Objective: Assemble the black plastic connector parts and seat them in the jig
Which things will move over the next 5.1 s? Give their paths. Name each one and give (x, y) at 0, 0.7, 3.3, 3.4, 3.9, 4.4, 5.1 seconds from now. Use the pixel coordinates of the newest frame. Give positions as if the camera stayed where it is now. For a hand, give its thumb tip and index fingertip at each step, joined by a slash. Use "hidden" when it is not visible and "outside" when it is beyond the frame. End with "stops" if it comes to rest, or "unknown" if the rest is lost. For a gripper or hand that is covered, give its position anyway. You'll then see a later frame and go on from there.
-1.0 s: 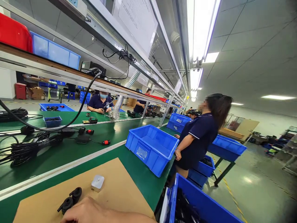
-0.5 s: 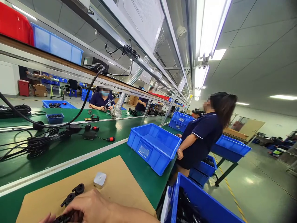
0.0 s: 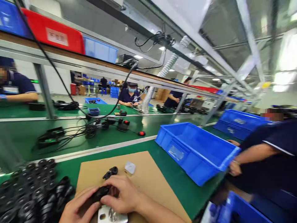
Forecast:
black cylindrical plastic housing: hidden hidden hidden (80, 180) (86, 198) (90, 198) (89, 199)
black plastic connector cap with nozzle: hidden hidden hidden hidden (105, 177) (98, 189) (95, 195)
assembled black plastic connector: (101, 193) (103, 181) (105, 181) (104, 182) (100, 182) stops
left hand: (98, 204)/(99, 193) (55, 179)/(65, 178) unknown
right hand: (102, 203)/(102, 189) (102, 184)/(101, 176) (107, 183)/(106, 166) (106, 184)/(108, 168) (105, 184)/(106, 172) (101, 197)/(96, 186) (99, 200)/(90, 190)

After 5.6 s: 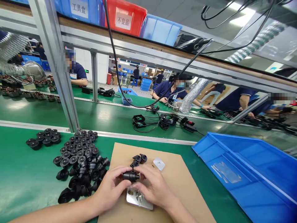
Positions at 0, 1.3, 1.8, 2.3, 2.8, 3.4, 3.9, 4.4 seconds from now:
black cylindrical plastic housing: (127, 176) (127, 176) (127, 178) (125, 174) (123, 169) (124, 172) (124, 173) (125, 175)
left hand: (129, 180)/(133, 170) (131, 181)/(133, 170) (130, 185)/(133, 173) (130, 179)/(131, 169) (128, 172)/(126, 164) (129, 176)/(128, 168) (129, 177)/(128, 168) (129, 181)/(130, 171)
right hand: (134, 184)/(134, 172) (137, 182)/(133, 176) (135, 185)/(134, 174) (140, 180)/(133, 169) (141, 175)/(137, 174) (135, 179)/(131, 172) (137, 179)/(136, 173) (136, 180)/(133, 173)

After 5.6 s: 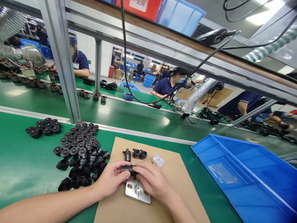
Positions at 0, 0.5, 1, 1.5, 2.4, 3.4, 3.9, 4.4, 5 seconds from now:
black cylindrical plastic housing: (127, 170) (127, 170) (129, 173) (130, 167) (134, 170) (141, 183) (143, 179) (144, 180) (140, 183)
black plastic connector cap with nozzle: (133, 171) (135, 170) (135, 174) (136, 168) (140, 167) (143, 176) (145, 174) (146, 176) (142, 180)
slotted silver metal jig: (138, 190) (138, 190) (138, 190) (138, 190) (138, 190) (142, 187) (143, 185) (144, 186) (141, 183)
left hand: (132, 172)/(133, 164) (130, 176)/(132, 165) (131, 178)/(134, 166) (132, 172)/(132, 161) (134, 189)/(135, 161) (131, 186)/(135, 163) (135, 182)/(136, 161) (136, 181)/(135, 161) (129, 185)/(137, 167)
right hand: (141, 173)/(134, 169) (135, 177)/(134, 169) (136, 174)/(141, 180) (141, 168)/(137, 166) (142, 161)/(142, 168) (142, 172)/(145, 176) (144, 180)/(143, 170) (146, 183)/(142, 175) (163, 166)/(160, 151)

